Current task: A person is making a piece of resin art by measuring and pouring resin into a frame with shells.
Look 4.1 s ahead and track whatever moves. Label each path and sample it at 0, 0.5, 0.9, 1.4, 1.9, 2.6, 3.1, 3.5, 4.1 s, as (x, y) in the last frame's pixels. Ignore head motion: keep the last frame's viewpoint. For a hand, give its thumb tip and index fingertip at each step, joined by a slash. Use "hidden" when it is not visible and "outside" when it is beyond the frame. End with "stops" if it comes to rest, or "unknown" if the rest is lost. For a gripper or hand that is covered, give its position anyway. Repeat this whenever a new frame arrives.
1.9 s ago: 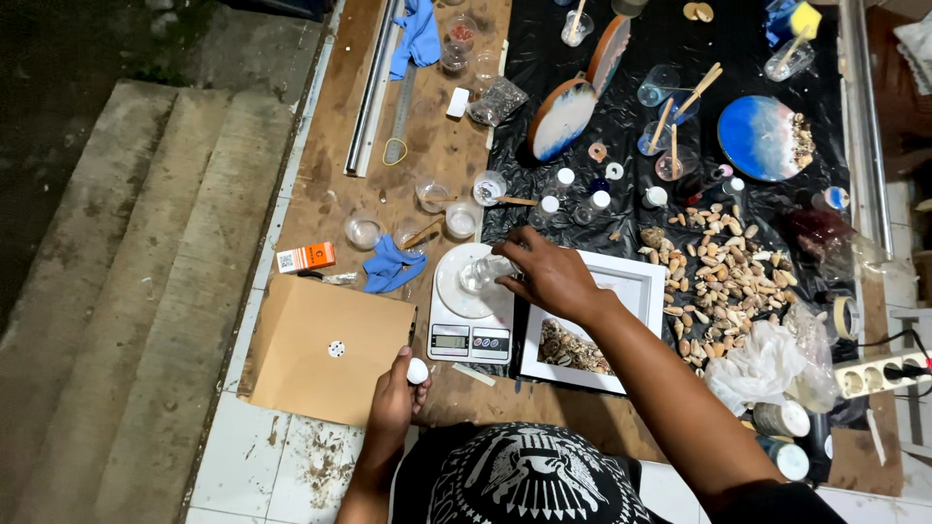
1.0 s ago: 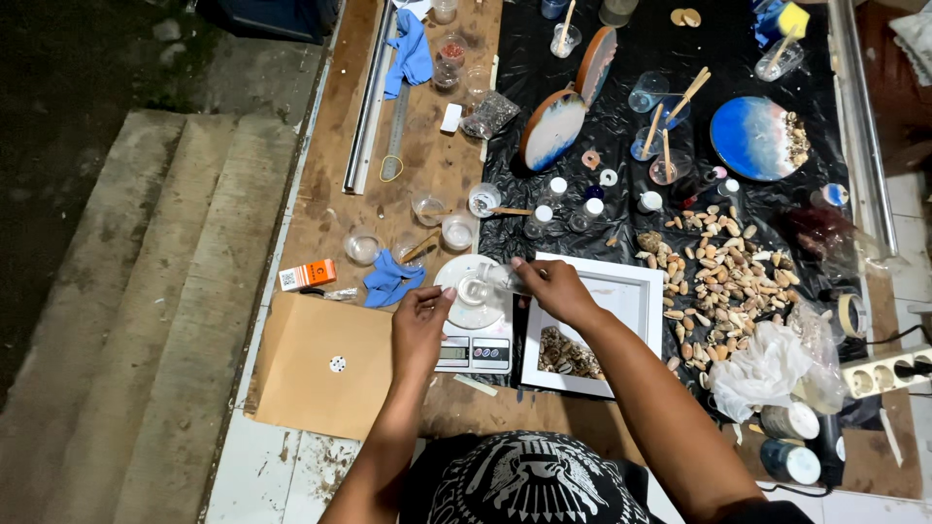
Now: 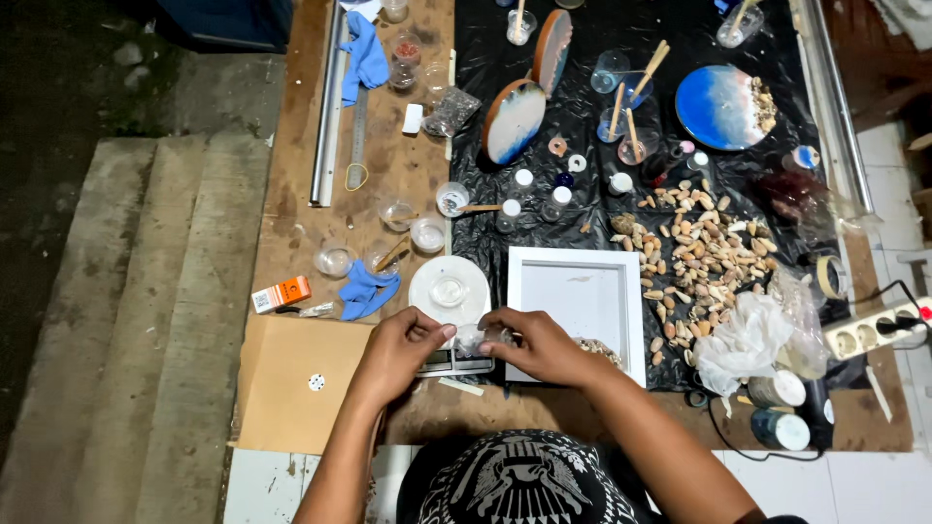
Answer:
clear plastic bottle: (478, 341) (517, 348) (613, 219) (582, 206) stops
white bottle cap: (449, 336) (504, 340) (625, 210) (586, 199) stops
left hand: (451, 329)/(438, 331) (505, 344)/(493, 327) (470, 344)/(481, 360) (443, 360)/(450, 337) (458, 369)/(456, 336) (523, 390)/(526, 387) (390, 372)/(431, 387) (403, 377)/(424, 367) (395, 386)/(410, 371)
right hand: (483, 347)/(482, 323) (518, 368)/(512, 331) (608, 230)/(617, 209) (582, 220)/(589, 190) (640, 243)/(659, 263) (528, 404)/(508, 378) (576, 388)/(560, 377) (480, 395)/(475, 354) (485, 363)/(477, 342)

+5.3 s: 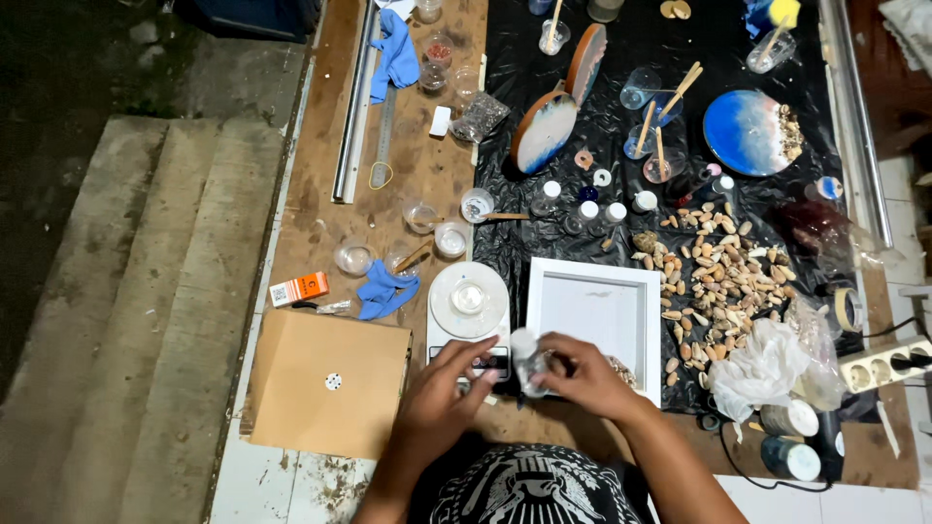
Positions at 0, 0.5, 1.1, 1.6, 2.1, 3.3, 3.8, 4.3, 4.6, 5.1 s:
clear plastic bottle with white cap: (530, 362) (490, 370) (479, 349) (556, 238) stops
clear plastic bottle: (545, 198) (545, 198) (545, 198) (545, 198) (545, 198) (540, 326) (532, 345) (517, 332) (511, 320) (495, 282)
white bottle cap: (550, 189) (550, 189) (550, 189) (550, 189) (550, 189) (572, 307) (513, 326) (479, 325) (460, 324) (391, 349)
left hand: (491, 373)/(498, 339) (453, 363)/(466, 335) (453, 349)/(460, 321) (454, 338)/(448, 294) (429, 345)/(428, 308) (547, 358)/(537, 307) (525, 360)/(526, 318) (509, 342)/(481, 344) (450, 318)/(468, 348) (372, 351)/(407, 364)
right hand: (534, 378)/(526, 356) (514, 403)/(499, 355) (494, 385)/(488, 336) (552, 256)/(567, 222) (573, 224)/(583, 207) (554, 357)/(547, 303) (546, 369)/(528, 350) (526, 366)/(513, 322) (521, 354)/(517, 308) (517, 301)/(503, 273)

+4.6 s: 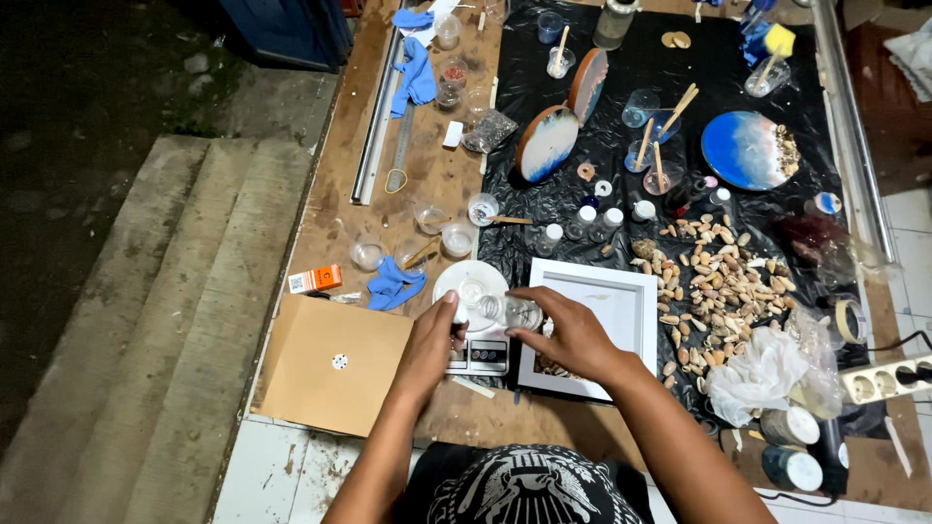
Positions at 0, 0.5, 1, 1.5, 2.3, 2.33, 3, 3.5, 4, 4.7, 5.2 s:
clear plastic bottle: (510, 311) (497, 280) (492, 279) stops
white bottle cap: (460, 311) (395, 333) (369, 349) (375, 352) stops
left hand: (448, 294)/(464, 324) (376, 326)/(407, 341) (350, 339)/(381, 355) (355, 341)/(387, 358) stops
right hand: (512, 330)/(510, 287) (513, 289)/(502, 263) (508, 287)/(492, 259) (504, 284)/(489, 256) (505, 282)/(490, 255) (505, 281)/(490, 256) (504, 282)/(490, 256) (498, 284)/(487, 256) stops

